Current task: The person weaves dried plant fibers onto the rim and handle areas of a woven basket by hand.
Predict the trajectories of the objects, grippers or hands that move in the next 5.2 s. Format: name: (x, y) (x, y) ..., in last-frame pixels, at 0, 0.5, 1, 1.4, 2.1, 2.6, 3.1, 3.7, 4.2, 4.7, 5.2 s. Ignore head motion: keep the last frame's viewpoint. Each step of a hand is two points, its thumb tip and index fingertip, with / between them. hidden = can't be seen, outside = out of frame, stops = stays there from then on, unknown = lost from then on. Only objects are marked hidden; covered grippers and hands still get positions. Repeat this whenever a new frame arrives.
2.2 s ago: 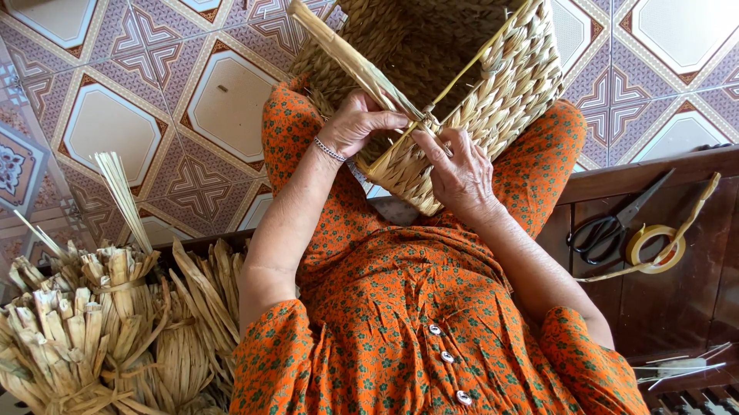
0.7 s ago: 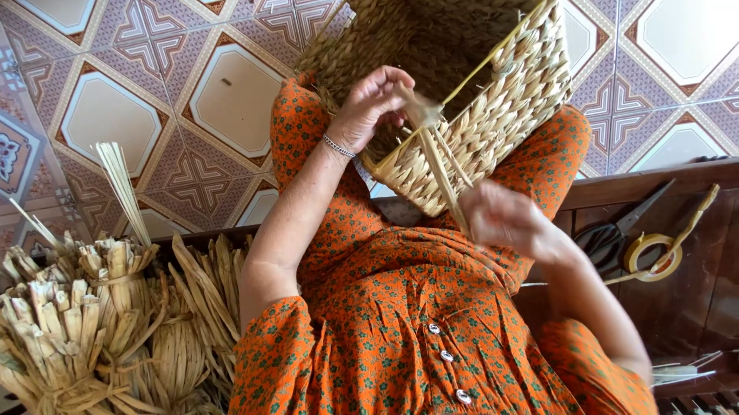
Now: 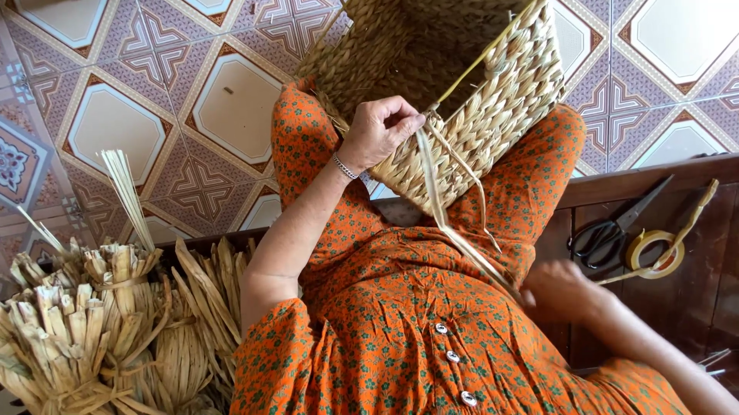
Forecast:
dried fiber weaving strand: (445, 225) (453, 211) (410, 198) (314, 93) (306, 72) (367, 105) (363, 102) (388, 85) (386, 95) (399, 116) (449, 209)
left hand: (422, 120)/(417, 123) (415, 133)/(415, 125) (404, 126)/(409, 114) (292, 68)/(299, 64) (255, 58)/(216, 17) (362, 86)/(377, 111) (403, 127)/(402, 113) (414, 134)/(414, 118) (410, 132)/(412, 124) (403, 136)/(413, 127) (408, 145)/(415, 121)
right hand: (527, 300)/(522, 291) (434, 178)/(434, 185) (423, 160)/(427, 173) (440, 150)/(430, 140) (437, 160)/(418, 143) (433, 158)/(429, 147) (433, 165)/(429, 138) (421, 145)/(433, 135) (426, 147)/(433, 144) (439, 172)/(441, 169) (499, 282)/(513, 281)

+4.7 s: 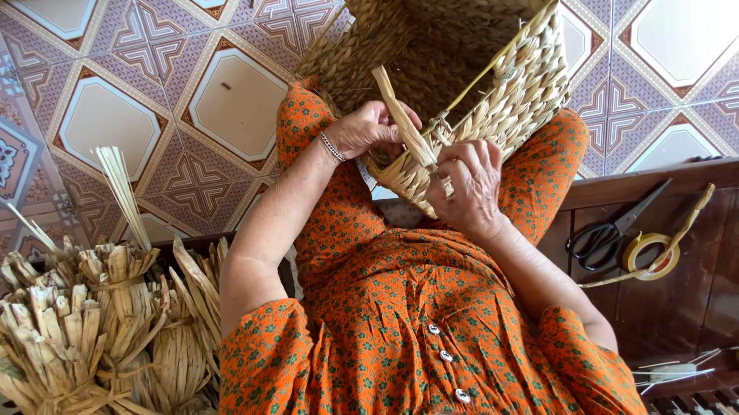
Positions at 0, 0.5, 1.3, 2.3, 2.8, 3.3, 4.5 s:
dried fiber weaving strand: (401, 115) (449, 209) (463, 223) (427, 224) (371, 93) (278, 69) (346, 104)
left hand: (404, 135)/(414, 126) (410, 145)/(417, 121) (425, 133)/(411, 139) (418, 152)/(421, 133) (354, 91)/(360, 94) (248, 57)/(244, 42) (393, 152)/(389, 124)
right hand: (440, 172)/(443, 169) (498, 282)/(511, 281) (442, 188)/(436, 188) (443, 233)/(439, 225) (465, 133)/(458, 112) (417, 173)/(408, 156) (401, 183)/(404, 153)

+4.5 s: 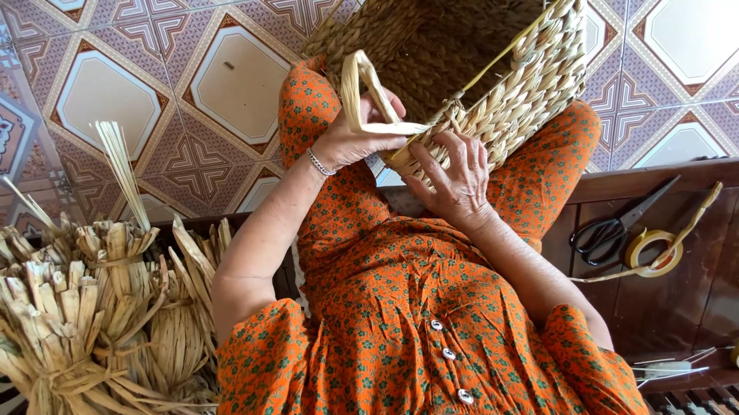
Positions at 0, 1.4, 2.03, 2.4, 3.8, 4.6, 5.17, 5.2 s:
dried fiber weaving strand: (356, 90) (370, 70) (432, 187) (460, 211) (393, 202) (293, 74) (324, 93) (327, 93)
left hand: (402, 143)/(400, 113) (407, 135)/(413, 111) (407, 133)/(414, 114) (406, 136)/(417, 125) (415, 145)/(410, 115) (261, 55)/(177, 12) (273, 50)/(307, 66) (276, 56)/(322, 77)
right hand: (408, 175)/(414, 144) (418, 147)/(424, 146) (484, 257)/(489, 258) (530, 296)/(531, 291) (402, 231)/(411, 233) (407, 165)/(403, 137) (411, 162)/(406, 148) (413, 163)/(407, 148)

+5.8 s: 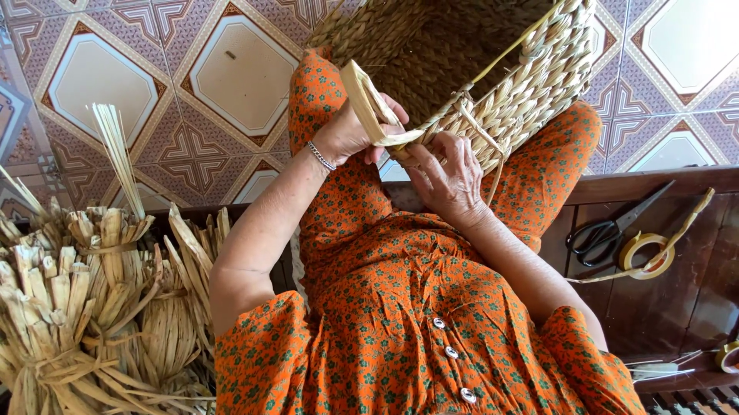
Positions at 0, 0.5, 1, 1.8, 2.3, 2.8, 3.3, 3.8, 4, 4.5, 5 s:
woven rectangular basket: (462, 67) (460, 69) (462, 64) (459, 66) (458, 73) (460, 72) (463, 70) (482, 49) (497, 26) (498, 7) (505, 8)
dried fiber weaving strand: (363, 101) (383, 95) (373, 102) (462, 213) (457, 217) (415, 173) (382, 163) (392, 157) (414, 126) (443, 72) outside
left hand: (402, 128)/(401, 120) (410, 129)/(408, 127) (407, 134)/(406, 121) (401, 141)/(414, 125) (416, 138)/(409, 134) (406, 155)/(406, 128) (380, 130)/(387, 119) (400, 99)/(402, 88) (449, 64)/(448, 62) outside/(499, 12) outside
right hand: (413, 168)/(413, 142) (413, 161)/(426, 140) (421, 142)/(427, 143) (529, 294)/(525, 287) (429, 183)/(431, 183) (418, 205)/(435, 213) (431, 179)/(444, 154) (451, 159)/(481, 113) (512, 116)/(549, 75) (602, 4)/outside outside

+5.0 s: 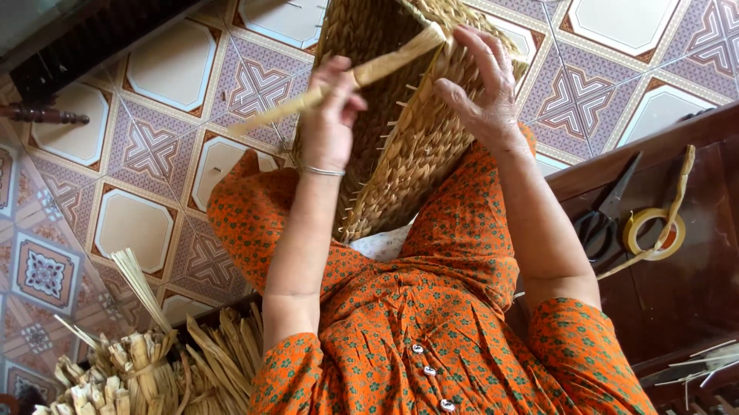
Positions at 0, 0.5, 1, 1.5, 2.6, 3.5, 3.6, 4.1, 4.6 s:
dried fiber weaving strand: (352, 78) (327, 44) (361, 27) (377, 21) (428, 46) (481, 166) (477, 183) (416, 144) (370, 32)
left hand: (346, 79)/(346, 68) (275, 32)/(206, 9) (312, 46)/(342, 54) (422, 69)/(422, 54) (429, 93)/(421, 49) (447, 94)/(456, 66) (450, 86)/(455, 69) (429, 57)/(429, 59) (330, 5)/outside
right hand: (437, 84)/(457, 30) (444, 69)/(461, 45) (453, 72)/(460, 49) (446, 76)/(461, 71) (456, 119)/(466, 117) (526, 290)/(534, 282) (523, 305)/(526, 290) (453, 90)/(450, 63) (441, 84)/(454, 61)

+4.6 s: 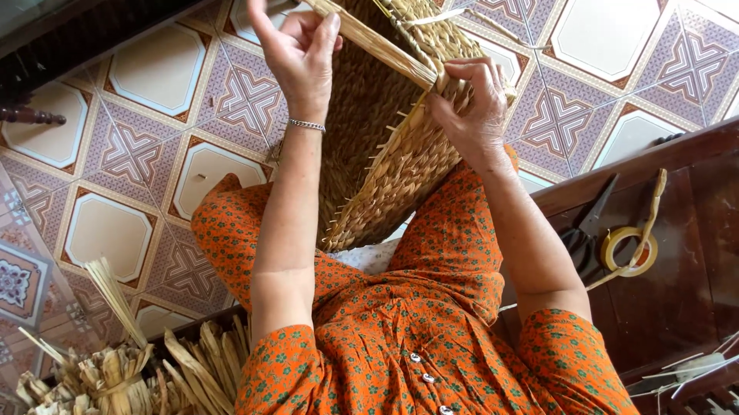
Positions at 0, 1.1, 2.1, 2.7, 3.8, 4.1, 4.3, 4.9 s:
dried fiber weaving strand: (369, 40) (388, 55) (456, 154) (449, 140) (352, 64) (373, 63) (374, 61) (393, 60)
left hand: (332, 12)/outside (416, 85)/(416, 67) (430, 108)/(433, 83) (437, 80)/(424, 83) (341, 53)/(325, 36) (355, 43)/(340, 12) (337, 49)/(326, 48) (401, 78)/(405, 64)
right hand: (434, 93)/(447, 72) (439, 96)/(444, 91) (482, 232)/(491, 226) (439, 134)/(449, 149) (423, 97)/(454, 39) (425, 94)/(454, 42) (429, 95)/(454, 43) (429, 95)/(465, 43)

